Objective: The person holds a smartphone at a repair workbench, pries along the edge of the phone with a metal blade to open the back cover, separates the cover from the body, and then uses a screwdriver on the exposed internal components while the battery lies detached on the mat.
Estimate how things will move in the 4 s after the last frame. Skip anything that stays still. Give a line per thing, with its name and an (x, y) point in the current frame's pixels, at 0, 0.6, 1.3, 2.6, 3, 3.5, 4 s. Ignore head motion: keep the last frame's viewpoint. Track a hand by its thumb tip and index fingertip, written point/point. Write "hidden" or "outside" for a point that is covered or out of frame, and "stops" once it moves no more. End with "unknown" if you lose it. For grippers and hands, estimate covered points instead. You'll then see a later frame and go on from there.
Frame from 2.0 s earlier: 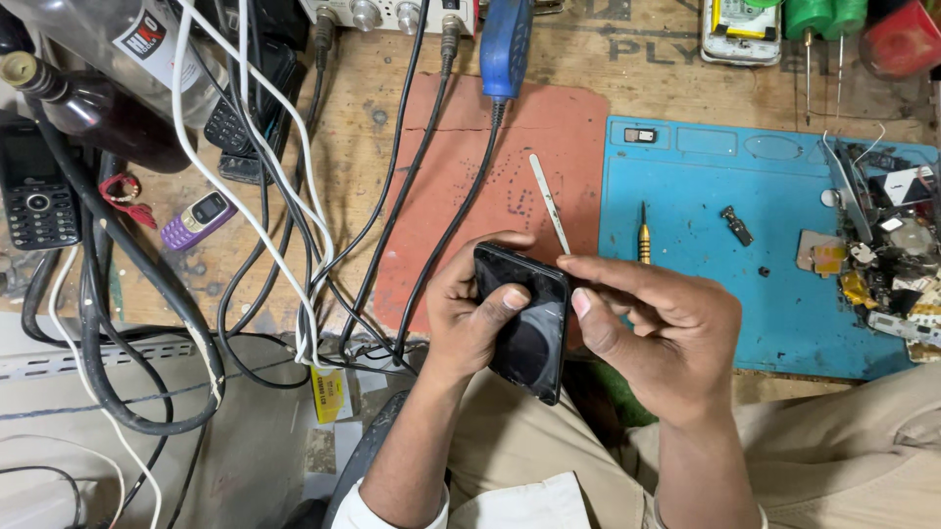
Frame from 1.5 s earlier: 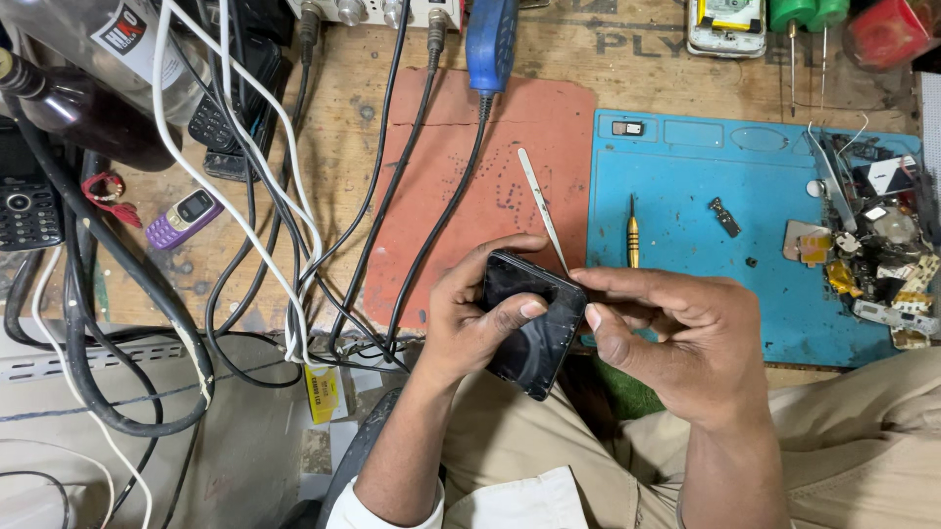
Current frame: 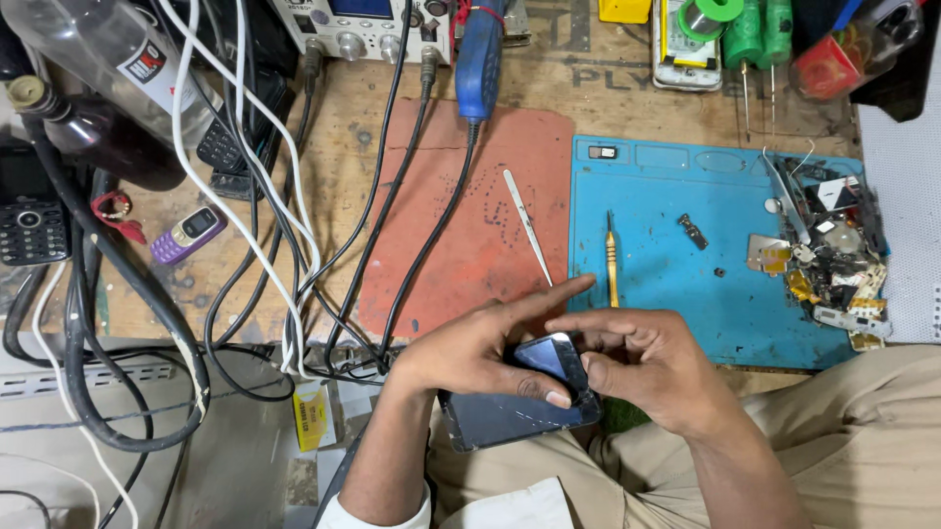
black smartphone body: (518, 397) (472, 292) (468, 292) (478, 260) (487, 264) (474, 264) (474, 259)
left hand: (556, 404)/(585, 279) (466, 253)/(413, 211) (495, 284)/(416, 199) (502, 284)/(422, 195) (515, 291)/(423, 195) (499, 286)/(430, 194) (495, 274)/(428, 196)
right hand: (583, 365)/(562, 326) (511, 339)/(520, 309) (541, 336)/(541, 319) (535, 333)/(536, 293) (546, 326)/(548, 290) (535, 333)/(528, 288) (532, 330)/(528, 282)

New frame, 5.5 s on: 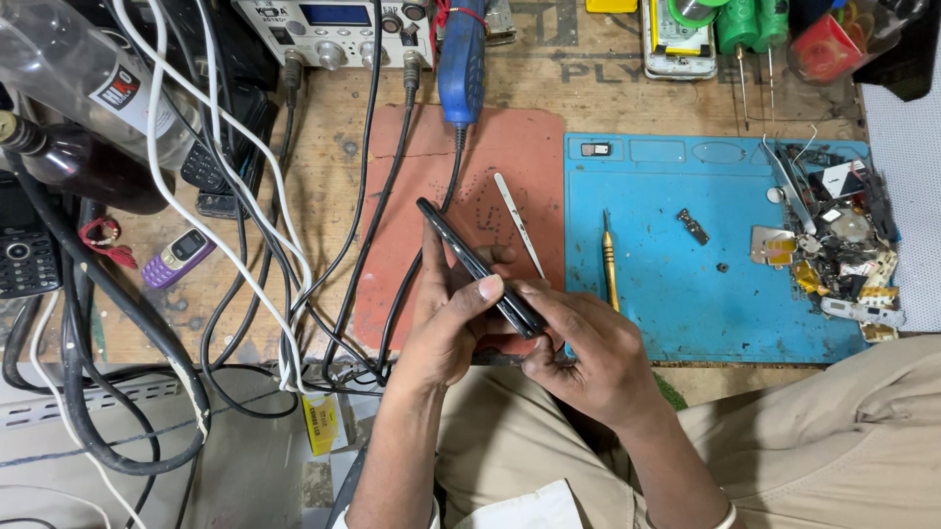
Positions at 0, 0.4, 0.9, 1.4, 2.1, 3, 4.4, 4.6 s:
black smartphone body: (478, 267) (490, 269) (487, 268) (488, 260) (496, 270) (494, 257) (533, 281) (550, 308)
left hand: (491, 284)/(436, 209) (505, 290)/(430, 206) (498, 292)/(435, 210) (499, 282)/(448, 198) (489, 290)/(458, 195) (509, 296)/(455, 199) (529, 338)/(499, 218) (529, 359)/(532, 236)
right hand: (540, 335)/(533, 286) (548, 325)/(546, 283) (543, 328)/(512, 262) (520, 292)/(493, 232) (525, 302)/(503, 223) (525, 312)/(510, 240) (585, 259)/(585, 228) (611, 253)/(599, 240)

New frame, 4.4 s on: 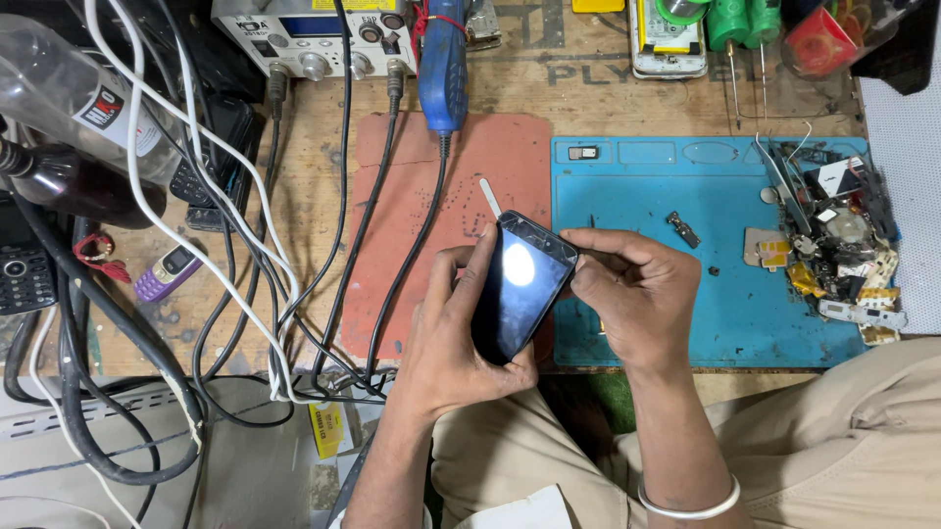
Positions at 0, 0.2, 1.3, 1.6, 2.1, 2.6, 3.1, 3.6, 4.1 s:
black smartphone body: (522, 287) (539, 314) (539, 269) (502, 216) (484, 224) (479, 248) (481, 249) (482, 256) (480, 258)
left hand: (519, 344)/(484, 224) (517, 366)/(517, 242) (444, 280)/(502, 254) (478, 282)/(476, 228) (467, 288)/(460, 230) (458, 287)/(412, 198) (457, 291)/(403, 198) (457, 298)/(409, 206) (446, 283)/(408, 200)
right hand: (575, 263)/(574, 232) (603, 257)/(590, 243) (603, 246)/(606, 203) (527, 269)/(585, 212) (490, 311)/(496, 240) (490, 338)/(512, 249) (480, 332)/(527, 244) (485, 342)/(525, 255) (481, 350)/(521, 253)

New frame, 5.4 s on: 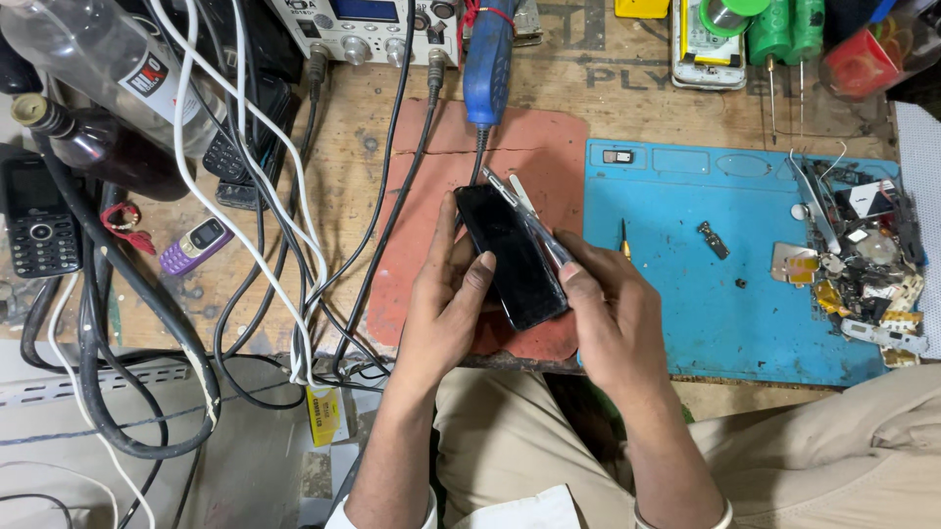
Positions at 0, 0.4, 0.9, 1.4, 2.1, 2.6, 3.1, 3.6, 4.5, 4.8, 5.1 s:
black smartphone body: (532, 231) (592, 203) (640, 182) (642, 181) (821, 169) (831, 173) (810, 167) (578, 237) (527, 288) stops
black phone back cover: (509, 257) (507, 249) (500, 232) (499, 226) (502, 217) (639, 162) (669, 181) (670, 190) stops
gold precision screwdriver: (625, 245) (625, 245) (625, 245) (625, 245) (625, 245) (625, 245) (625, 245) (625, 245) (643, 273) (637, 270) (653, 266)
left hand: (486, 262)/(450, 196) (480, 257)/(444, 193) (478, 270)/(431, 183) (471, 274)/(428, 179) (485, 256)/(430, 170) (622, 162)/(610, 103) (679, 185)/(654, 130) (477, 243)/(458, 185) (533, 331)/(470, 231) (528, 336)/(463, 240) (501, 328)/(447, 241)
right hand: (572, 267)/(564, 237) (654, 243)/(594, 232) (707, 238)/(635, 210) (711, 237)/(636, 208) (863, 256)/(776, 198) (867, 262)/(792, 192) (849, 254)/(768, 190) (624, 261)/(595, 248) (631, 303)/(660, 292) (639, 302)/(656, 295) (647, 271)/(660, 254)

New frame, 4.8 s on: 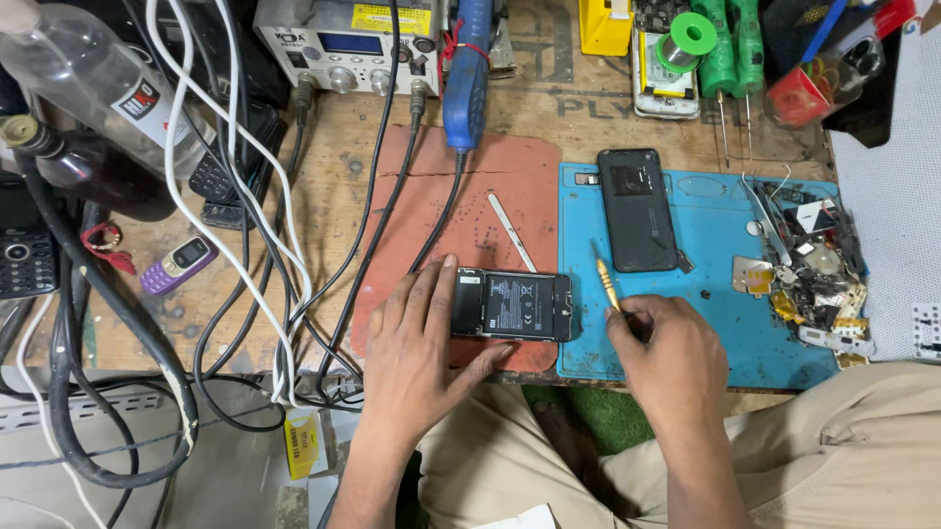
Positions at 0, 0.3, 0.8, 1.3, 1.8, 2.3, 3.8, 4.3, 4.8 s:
black smartphone body: (509, 304) (504, 303) (492, 302) (493, 305) (484, 303) (484, 303) (482, 304) (488, 305) (490, 302)
gold precision screwdriver: (607, 284) (618, 278) (516, 245) (480, 239) (457, 262) (456, 272) (435, 271) (471, 251) (468, 251)
left hand: (508, 351)/(444, 259) (482, 343)/(428, 259) (487, 340)/(420, 253) (483, 343)/(425, 261) (487, 346)/(424, 262) (489, 343)/(424, 259) (485, 343)/(424, 262) (481, 345)/(426, 265) (478, 343)/(431, 266)
right hand: (612, 316)/(629, 310) (617, 286)/(629, 270) (544, 243)/(576, 201) (522, 253)/(557, 221) (514, 277)/(540, 240) (516, 279)/(536, 240) (485, 298)/(494, 260) (490, 294)/(520, 238) (496, 290)/(524, 238)

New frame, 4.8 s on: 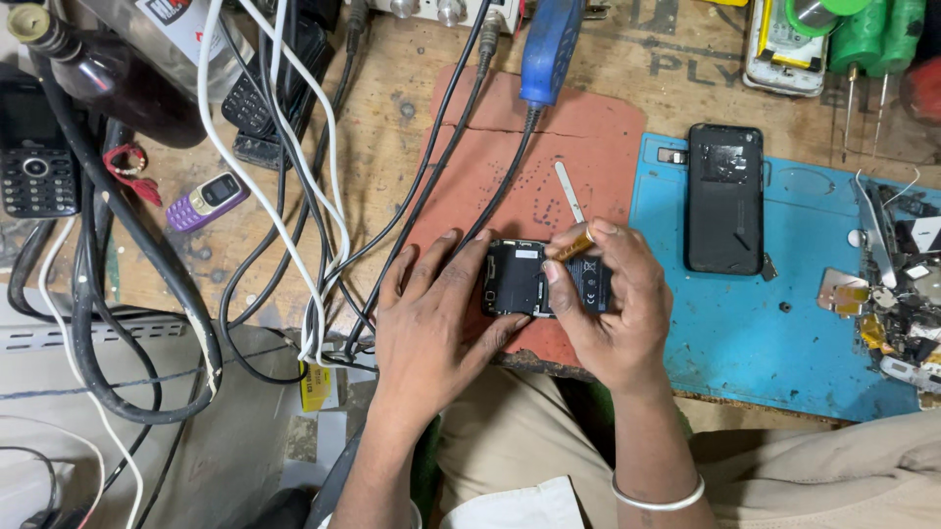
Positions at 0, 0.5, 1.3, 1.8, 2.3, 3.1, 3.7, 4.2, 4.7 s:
black smartphone body: (541, 281) (542, 283) (547, 285) (544, 286) (542, 287) (545, 285) (559, 283) (560, 283) (549, 282)
gold precision screwdriver: (573, 247) (567, 253) (564, 254) (558, 261) (581, 244) (597, 236) (810, 204) (846, 214) (610, 242)
right hand: (551, 269)/(602, 219) (549, 273)/(598, 221) (544, 274)/(596, 223) (524, 278)/(587, 243) (547, 274)/(620, 212) (565, 267)/(646, 207) (761, 216)/(834, 185) (821, 215)/(828, 205) (590, 273)/(669, 189)

